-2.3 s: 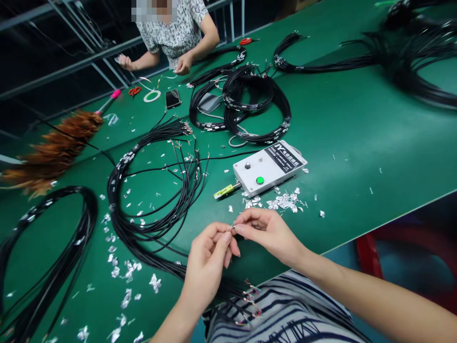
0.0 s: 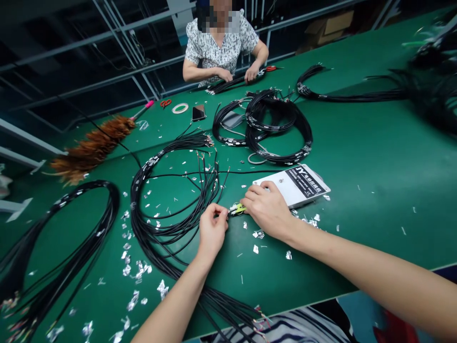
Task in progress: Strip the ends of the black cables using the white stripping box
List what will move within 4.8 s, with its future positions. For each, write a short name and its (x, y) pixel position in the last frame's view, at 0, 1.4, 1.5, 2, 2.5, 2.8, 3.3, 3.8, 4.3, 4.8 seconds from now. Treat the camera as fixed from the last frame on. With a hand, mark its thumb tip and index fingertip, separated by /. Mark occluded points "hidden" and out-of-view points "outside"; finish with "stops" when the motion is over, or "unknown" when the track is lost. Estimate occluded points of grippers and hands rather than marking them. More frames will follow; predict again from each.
black cable with stripped end: (225, 214) (218, 215) (213, 214) (208, 221) (221, 216) stops
black cable with stripped end: hidden hidden hidden hidden (213, 287) (244, 274) (247, 243) (247, 243) (250, 244) (241, 241)
left hand: (232, 207)/(226, 215) (227, 209)/(221, 215) (223, 210)/(217, 217) (198, 227)/(197, 230) (199, 284)/(208, 286) (212, 279)/(209, 279) (251, 247)/(247, 255) (251, 247)/(244, 256) (262, 245)/(258, 247) (247, 236)/(240, 243)
right hand: (245, 201)/(247, 207) (291, 213)/(286, 218) (291, 216)/(284, 219) (279, 247)/(270, 248) (270, 253)/(263, 253) (265, 252)/(257, 251) (249, 277)/(242, 274) (256, 241)/(255, 242) (252, 246)/(255, 254) (256, 237)/(250, 238)

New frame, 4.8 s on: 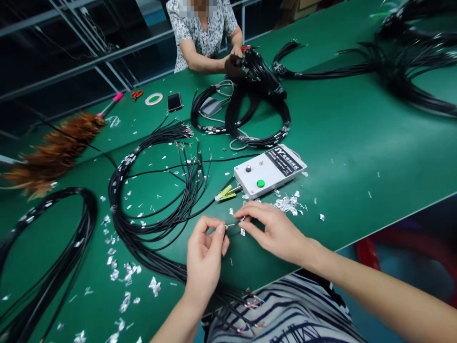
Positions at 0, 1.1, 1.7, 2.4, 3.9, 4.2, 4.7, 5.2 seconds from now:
black cable with stripped end: (224, 228) (201, 205) (205, 204) (208, 203) (204, 215) (215, 228) (140, 178) (162, 164)
black cable with stripped end: hidden hidden hidden hidden hidden hidden (225, 269) (235, 256)
left hand: (228, 222)/(223, 229) (210, 198)/(203, 204) (214, 198)/(208, 205) (215, 197)/(211, 203) (216, 206)/(211, 212) (214, 236)/(213, 226) (153, 186)/(154, 188) (200, 215)/(203, 218)
right hand: (238, 222)/(233, 224) (231, 190)/(228, 191) (229, 189)/(232, 193) (231, 188)/(231, 192) (243, 214)/(236, 207) (220, 213)/(222, 216) (225, 298)/(220, 258) (245, 253)/(248, 260)

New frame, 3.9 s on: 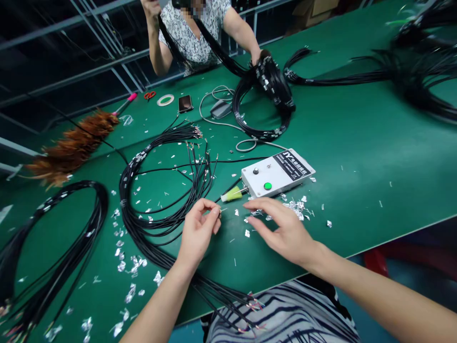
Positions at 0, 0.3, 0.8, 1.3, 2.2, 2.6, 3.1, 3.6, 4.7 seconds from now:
black cable with stripped end: (214, 212) (223, 225) (154, 174) (175, 163) stops
black cable with stripped end: hidden hidden (229, 267) (240, 256) (231, 228) (230, 230) (229, 231) stops
left hand: (224, 205)/(219, 211) (220, 235)/(219, 225) (163, 183)/(164, 185) (208, 213)/(210, 216) (233, 228)/(236, 238) (232, 229)/(235, 238) (232, 229)/(234, 239) (231, 237)/(234, 244) (230, 231)/(232, 242)
right hand: (250, 215)/(243, 208) (228, 212)/(229, 215) (229, 296)/(225, 257) (250, 253)/(252, 261) (239, 227)/(239, 226) (236, 228)/(238, 231) (237, 229)/(235, 229) (238, 227)/(241, 232) (235, 228)/(235, 226)

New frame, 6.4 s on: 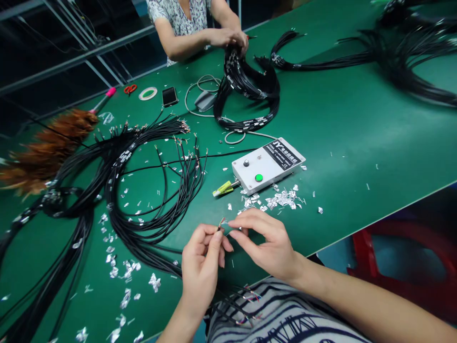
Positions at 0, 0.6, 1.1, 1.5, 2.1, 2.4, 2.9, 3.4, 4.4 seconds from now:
black cable with stripped end: (218, 231) (217, 230) (215, 231) (214, 231) (217, 230) (217, 231) (211, 230) (207, 237) (216, 232)
left hand: (223, 229)/(225, 239) (222, 228)/(225, 239) (220, 230)/(224, 240) (219, 229)/(222, 242) (222, 229)/(221, 236) (223, 230)/(220, 237) (216, 229)/(212, 231) (212, 234)/(212, 240) (224, 231)/(220, 236)
right hand: (233, 229)/(228, 229) (226, 226)/(226, 216) (218, 228)/(220, 227) (216, 227)/(220, 233) (231, 227)/(230, 224) (229, 225)/(228, 230) (217, 228)/(219, 233) (210, 230)/(214, 229) (219, 228)/(218, 231)

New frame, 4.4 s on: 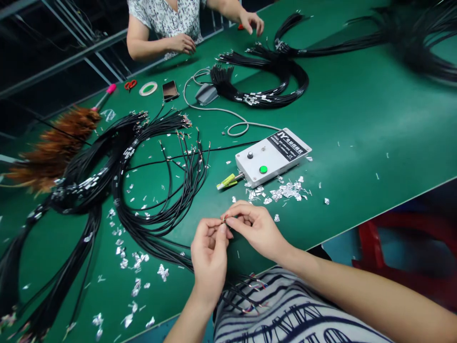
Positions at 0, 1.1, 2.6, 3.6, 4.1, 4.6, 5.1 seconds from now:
black cable with stripped end: (221, 224) (221, 219) (208, 197) (211, 191) (210, 192) (216, 212) (217, 221)
left hand: (229, 222)/(225, 227) (229, 211)/(222, 216) (211, 193)/(210, 197) (214, 187)/(213, 191) (211, 189)/(212, 193) (227, 213)/(215, 205) (220, 224)/(223, 228)
right hand: (224, 219)/(223, 222) (239, 212)/(228, 207) (231, 180)/(230, 181) (232, 181)/(231, 181) (271, 181)/(267, 185) (234, 213)/(227, 205) (232, 196)/(233, 195)

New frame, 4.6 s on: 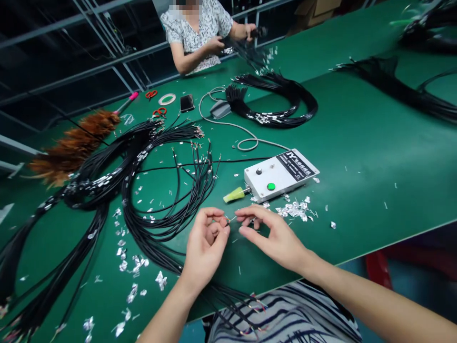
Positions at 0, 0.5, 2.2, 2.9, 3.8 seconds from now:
black cable with stripped end: (224, 223) (223, 232) hidden hidden hidden
black cable with stripped end: hidden hidden (230, 261) (243, 231) (234, 230)
left hand: (235, 225)/(223, 215) (226, 235)/(228, 239) (213, 256)/(213, 266) (246, 230)/(249, 238) (243, 228)/(235, 236)
right hand: (241, 226)/(235, 217) (241, 208)/(242, 208) (254, 234)/(249, 242) (262, 215)/(252, 222) (247, 246)/(244, 256)

